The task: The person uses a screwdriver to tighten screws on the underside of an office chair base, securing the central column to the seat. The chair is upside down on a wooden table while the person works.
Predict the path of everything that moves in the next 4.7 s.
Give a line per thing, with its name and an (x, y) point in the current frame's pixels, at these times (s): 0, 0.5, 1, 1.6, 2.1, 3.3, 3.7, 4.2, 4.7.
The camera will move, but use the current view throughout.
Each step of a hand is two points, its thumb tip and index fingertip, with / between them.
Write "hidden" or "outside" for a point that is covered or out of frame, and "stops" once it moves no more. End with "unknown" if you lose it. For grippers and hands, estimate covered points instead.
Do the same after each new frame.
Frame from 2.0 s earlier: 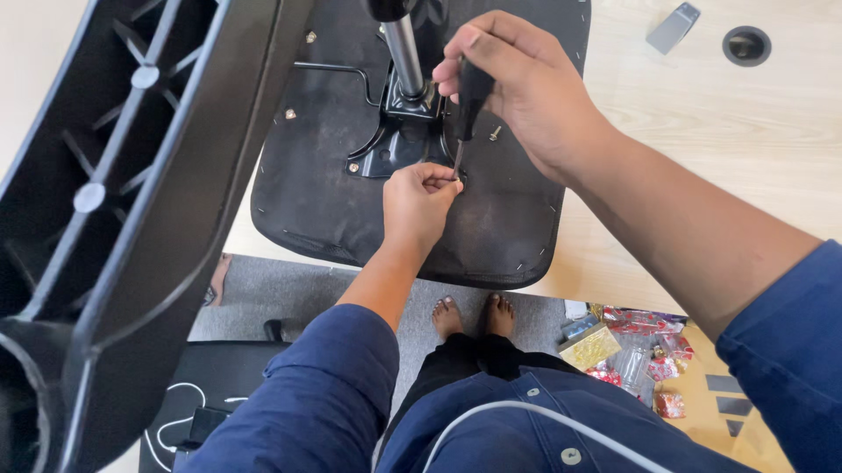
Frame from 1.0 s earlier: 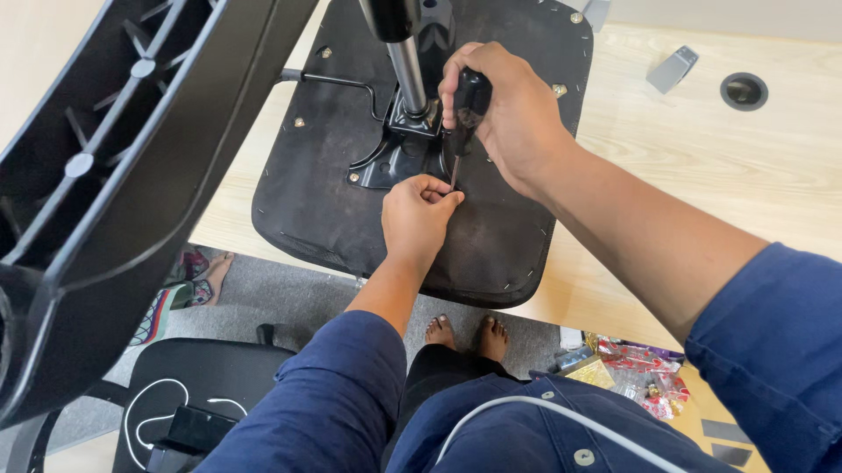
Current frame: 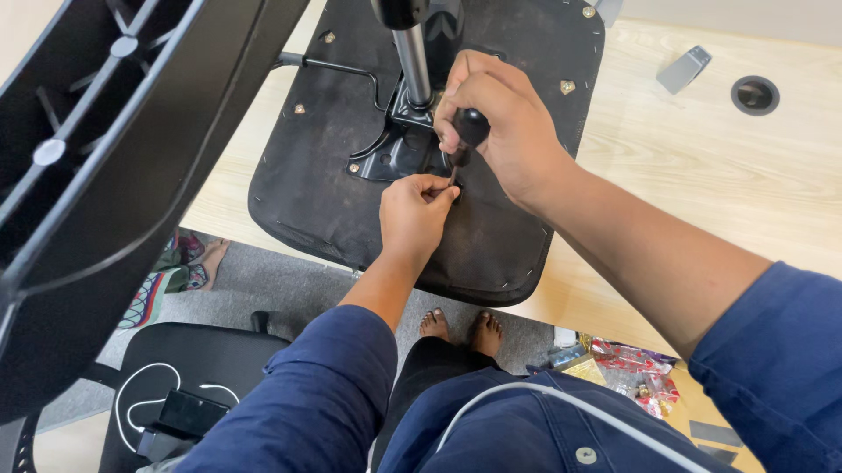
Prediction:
black-handled screwdriver: (463, 145) (461, 133) (456, 125) (451, 134) (483, 125) (492, 153) (467, 172) (523, 178) (492, 170)
left hand: (455, 189)/(447, 183) (458, 195)/(450, 185) (456, 192)/(450, 183) (461, 196)/(451, 184) (446, 176)/(442, 175) (434, 196)/(421, 197) (436, 198)/(422, 198) (423, 196)/(416, 192) (421, 202)/(422, 189)
right hand: (459, 94)/(463, 103) (454, 73)/(460, 96) (444, 55)/(441, 81) (428, 68)/(439, 94) (495, 37)/(495, 72) (495, 95)/(497, 121) (458, 149)/(463, 172) (561, 141)/(537, 164) (484, 174)/(527, 170)

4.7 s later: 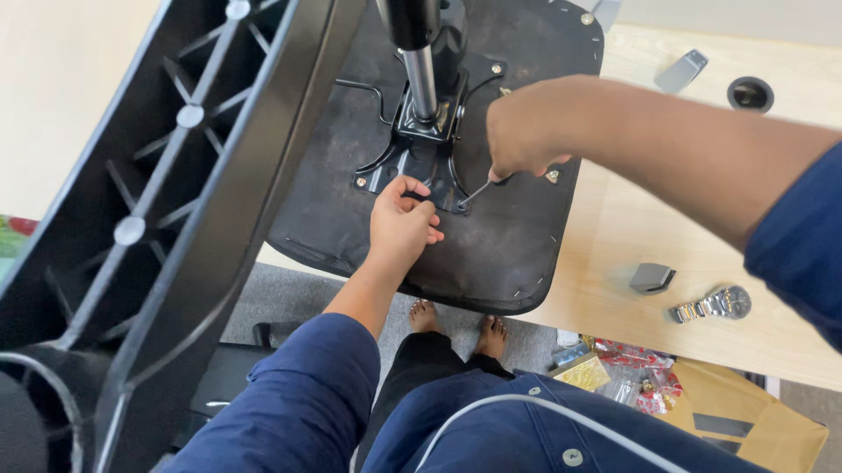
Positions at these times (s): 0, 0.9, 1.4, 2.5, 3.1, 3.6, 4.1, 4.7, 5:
black-handled screwdriver: (501, 177) (518, 178) (540, 167) (520, 137) (509, 138) (508, 138) (523, 138) (515, 145) (497, 161)
left hand: (428, 206)/(428, 194) (426, 197)/(434, 199) (403, 195)/(349, 167) (467, 243)/(465, 156) (466, 245)/(427, 157) (477, 264)/(448, 199) (440, 304)/(464, 217) stops
right hand: (494, 181)/(535, 178) (527, 192)/(523, 173) (547, 170)/(553, 165) (517, 169)/(550, 132) (498, 174)/(546, 130) (509, 167)/(540, 126) (509, 173)/(546, 140) (507, 175)/(552, 135) (527, 160)/(534, 158)

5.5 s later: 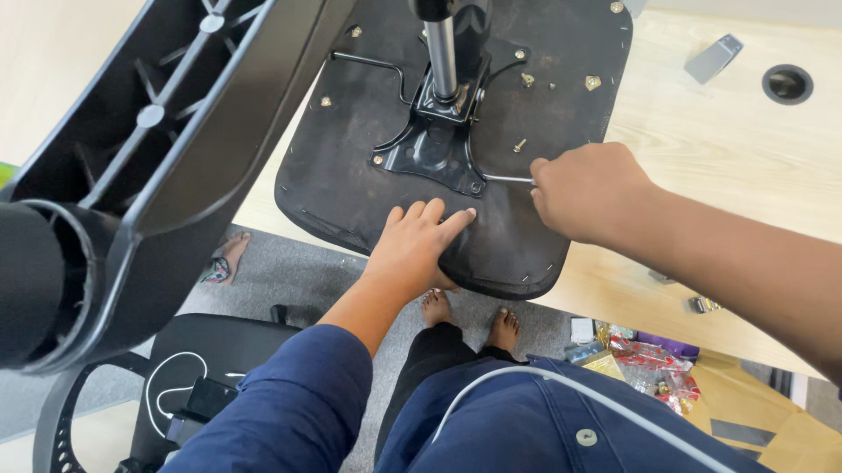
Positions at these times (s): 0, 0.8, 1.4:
black-handled screwdriver: (537, 181) (517, 162) hidden
right hand: (540, 195)/(556, 186) (524, 172)/(518, 166) (489, 165)/(486, 159)

